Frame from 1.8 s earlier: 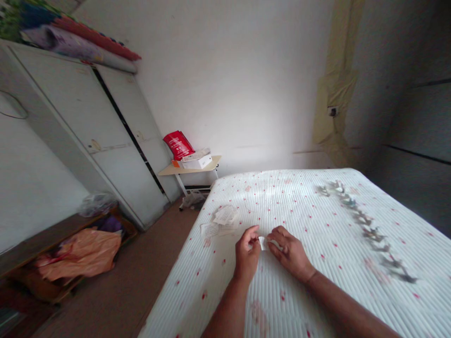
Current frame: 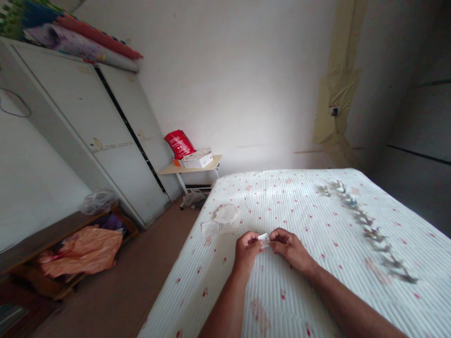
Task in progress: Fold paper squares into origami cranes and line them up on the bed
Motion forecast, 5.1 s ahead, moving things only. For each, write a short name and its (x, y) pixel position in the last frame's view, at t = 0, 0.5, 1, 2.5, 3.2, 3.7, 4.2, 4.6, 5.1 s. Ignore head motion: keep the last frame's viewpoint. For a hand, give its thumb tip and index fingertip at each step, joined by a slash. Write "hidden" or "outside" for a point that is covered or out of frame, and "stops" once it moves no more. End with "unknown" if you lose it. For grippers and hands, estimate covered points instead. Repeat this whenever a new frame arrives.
small white folded paper: (264, 240) (264, 243) (266, 247) (264, 252) (265, 250) (266, 249) (264, 249) (265, 251) (265, 253)
left hand: (264, 241)/(262, 241) (264, 243)/(262, 244) (263, 249)/(266, 250) (258, 262)/(264, 264) (259, 254)/(263, 260) (259, 253)/(261, 256) (259, 253)/(262, 256) (259, 253)/(262, 258) (259, 260)/(263, 264)
right hand: (271, 244)/(274, 243) (273, 248)/(269, 243) (274, 251)/(269, 256) (273, 246)/(272, 251) (278, 250)/(272, 253) (276, 248)/(271, 250) (272, 248)/(271, 254) (273, 247)/(271, 251) (274, 245)/(272, 249)

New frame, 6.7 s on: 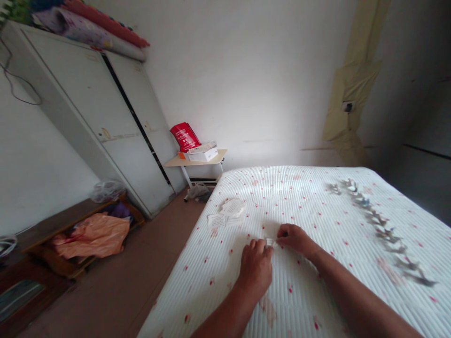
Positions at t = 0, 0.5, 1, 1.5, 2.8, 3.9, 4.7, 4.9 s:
left hand: (269, 256)/(273, 251) (269, 257)/(273, 253) (264, 251)/(269, 252) (269, 245)/(265, 241) (260, 249)/(265, 244) (265, 245)/(266, 239) (265, 250)/(275, 243) (266, 252)/(276, 244)
right hand: (281, 241)/(280, 242) (282, 242)/(279, 241) (281, 243)/(278, 241) (279, 243)/(277, 241) (280, 243)/(278, 242) (281, 245)/(282, 244) (281, 238)/(272, 234) (279, 241)/(272, 242)

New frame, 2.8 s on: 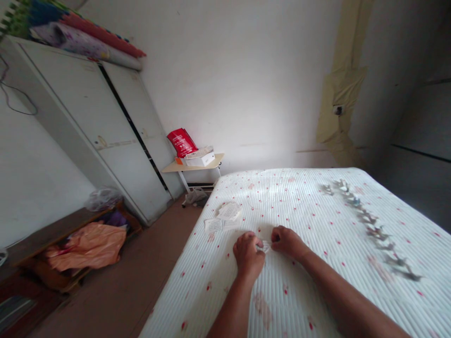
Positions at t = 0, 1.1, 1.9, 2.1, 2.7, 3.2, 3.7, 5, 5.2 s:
left hand: (257, 252)/(261, 247) (261, 248)/(262, 242) (262, 253)/(271, 245) (263, 254)/(272, 246) (261, 246)/(264, 238) (261, 243)/(265, 242) (261, 244)/(265, 244) (259, 251)/(268, 246) (260, 251)/(268, 246)
right hand: (276, 245)/(274, 244) (277, 247)/(278, 247) (277, 240)/(268, 236) (275, 244)/(268, 244) (274, 244)/(270, 244) stops

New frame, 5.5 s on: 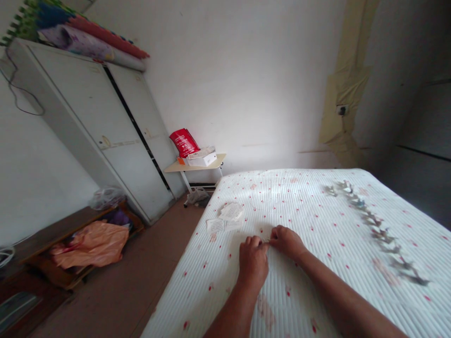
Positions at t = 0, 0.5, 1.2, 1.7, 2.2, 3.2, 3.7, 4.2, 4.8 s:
left hand: (264, 251)/(269, 247) (265, 250)/(270, 246) (264, 251)/(269, 247) (264, 250)/(270, 248) (264, 250)/(269, 248) (264, 246)/(266, 239) (264, 242)/(263, 240) (262, 234)/(266, 238) (262, 239)/(266, 243)

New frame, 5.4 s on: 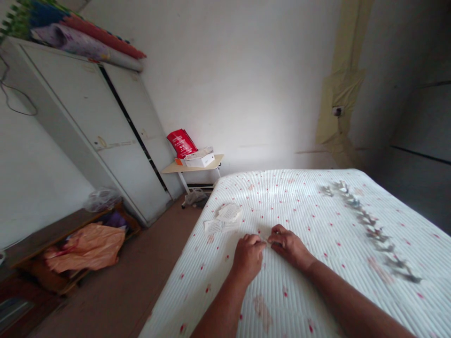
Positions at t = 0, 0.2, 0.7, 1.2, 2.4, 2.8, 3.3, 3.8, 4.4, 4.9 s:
left hand: (260, 251)/(268, 249) (260, 251)/(269, 250) (259, 253)/(268, 252) (259, 253)/(268, 252) (262, 251)/(269, 251) (266, 254)/(271, 253) (266, 254)/(270, 253) (265, 255)/(271, 253) (265, 255)/(271, 255) (262, 243)/(261, 241)

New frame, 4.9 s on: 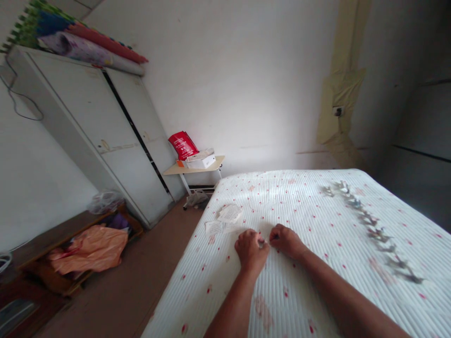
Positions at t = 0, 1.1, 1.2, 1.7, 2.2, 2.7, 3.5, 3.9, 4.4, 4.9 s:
small white folded paper: (264, 243) (266, 243) (267, 242) (272, 240) (274, 239) (274, 238) (275, 241) stops
left hand: (263, 244)/(262, 242) (265, 247)/(263, 243) (266, 244)/(265, 241) (265, 244)/(272, 235) (267, 244)/(270, 226) (273, 245)/(268, 230) (269, 243)/(267, 236) (278, 252)/(273, 247) (272, 250)/(272, 246) (270, 247)/(274, 248)
right hand: (275, 241)/(271, 243) (276, 240)/(272, 243) (277, 241)/(273, 244) (281, 241)/(277, 244) (283, 244)/(283, 242) (282, 245)/(283, 242) (289, 245)/(274, 238) (284, 244)/(276, 243) (286, 245)/(273, 238) (283, 243)/(276, 246)

